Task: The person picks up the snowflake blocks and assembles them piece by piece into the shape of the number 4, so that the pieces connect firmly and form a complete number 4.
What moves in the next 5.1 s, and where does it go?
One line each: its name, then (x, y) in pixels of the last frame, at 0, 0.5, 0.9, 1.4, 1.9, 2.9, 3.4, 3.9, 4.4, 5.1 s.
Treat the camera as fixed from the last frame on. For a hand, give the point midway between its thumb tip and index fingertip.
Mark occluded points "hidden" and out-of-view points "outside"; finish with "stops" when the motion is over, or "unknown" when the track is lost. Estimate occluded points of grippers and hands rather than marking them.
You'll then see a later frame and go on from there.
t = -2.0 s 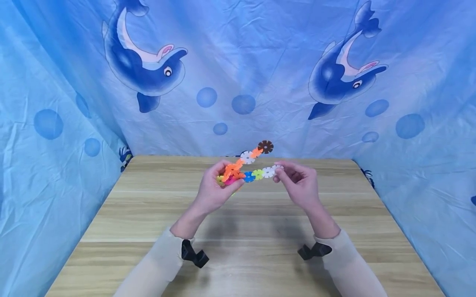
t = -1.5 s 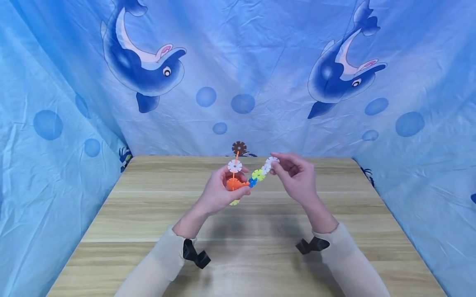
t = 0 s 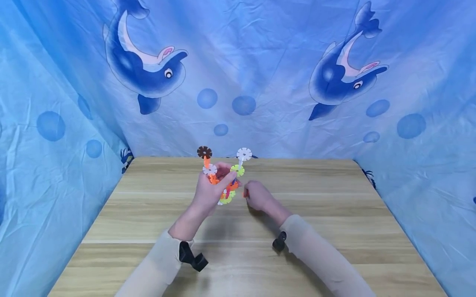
orange snowflake block: (245, 194) (251, 184) (249, 171) (248, 171) (248, 174) (240, 170) (239, 170) (240, 171) stops
lime green snowflake block: (231, 195) (231, 195) (231, 195) (231, 195) (231, 195) (231, 195) (234, 202) (235, 203) (241, 211) (259, 172)
left hand: (231, 173) (228, 170) (231, 169) (233, 169) (234, 173) (222, 168) (222, 169) (224, 170) stops
right hand: (243, 199) (244, 187) (248, 173) (248, 175) (247, 178) (224, 194) (228, 207) (230, 205) (237, 217) (255, 174)

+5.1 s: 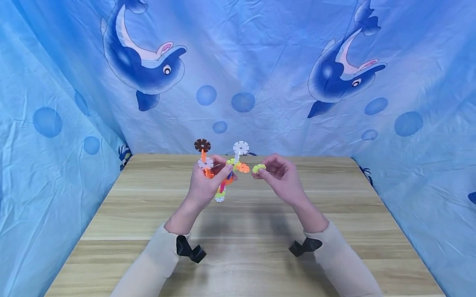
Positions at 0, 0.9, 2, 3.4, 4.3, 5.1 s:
multicolored snowflake block assembly: (224, 172) (227, 173) (225, 172) (231, 169) (240, 168) (238, 169)
lime green snowflake block: (259, 168) (257, 171) (253, 170) (250, 174) hidden hidden
white snowflake block: hidden hidden hidden (261, 176) (254, 164) (252, 165)
left hand: (227, 167) (229, 169) (227, 169) (234, 173) (242, 177) (243, 177)
right hand: (255, 171) (252, 173) (219, 204) (258, 176) (251, 165) (248, 169)

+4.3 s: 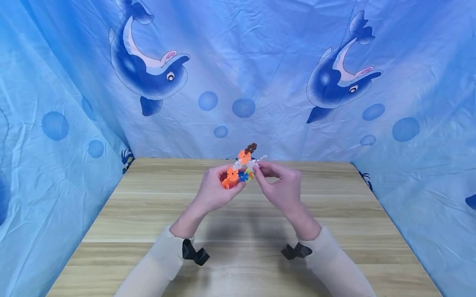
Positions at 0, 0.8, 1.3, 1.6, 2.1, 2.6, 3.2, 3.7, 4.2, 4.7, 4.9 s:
white snowflake block: (220, 197) (220, 197) (220, 197) (220, 197) (220, 197) (220, 197) (238, 203) (251, 206) (274, 158) (258, 165) (260, 165)
left hand: (242, 179) (243, 179) (237, 175) (235, 178) (233, 175) (228, 172) (229, 172) (229, 173) (231, 173) (234, 175) (235, 175)
right hand: (250, 167) (247, 170) (246, 165) (251, 167) (261, 162) (226, 188) (225, 206) (248, 209) (276, 158) (265, 165) (264, 165)

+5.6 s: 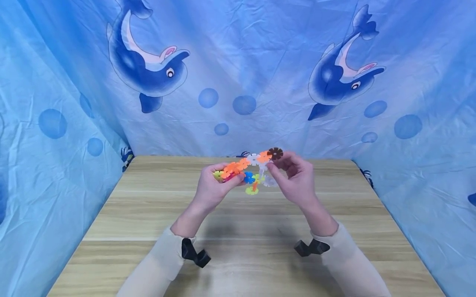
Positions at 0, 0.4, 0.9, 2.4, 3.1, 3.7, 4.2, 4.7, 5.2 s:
orange snowflake block: (255, 186) (256, 186) (257, 188) (258, 190) (256, 190) (256, 189) (256, 190) (259, 189) (265, 191)
lime green snowflake block: (252, 191) (253, 192) (254, 194) (254, 195) (253, 195) (253, 195) (253, 197) (257, 196) (267, 200)
right hand: (266, 164) (261, 168) (260, 174) (264, 167) (259, 173) (263, 175) (258, 173) (261, 171) (272, 182)

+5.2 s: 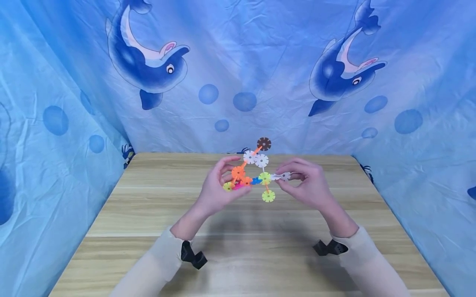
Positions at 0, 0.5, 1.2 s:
multicolored snowflake block assembly: (252, 173) (253, 183) hidden
orange snowflake block: (267, 187) (265, 198) hidden
lime green snowflake block: (269, 196) (265, 207) hidden
white snowflake block: (263, 169) (263, 180) hidden
white snowflake block: (261, 161) (263, 172) hidden
left hand: (242, 174) (240, 186) unknown
right hand: (273, 179) (269, 191) unknown

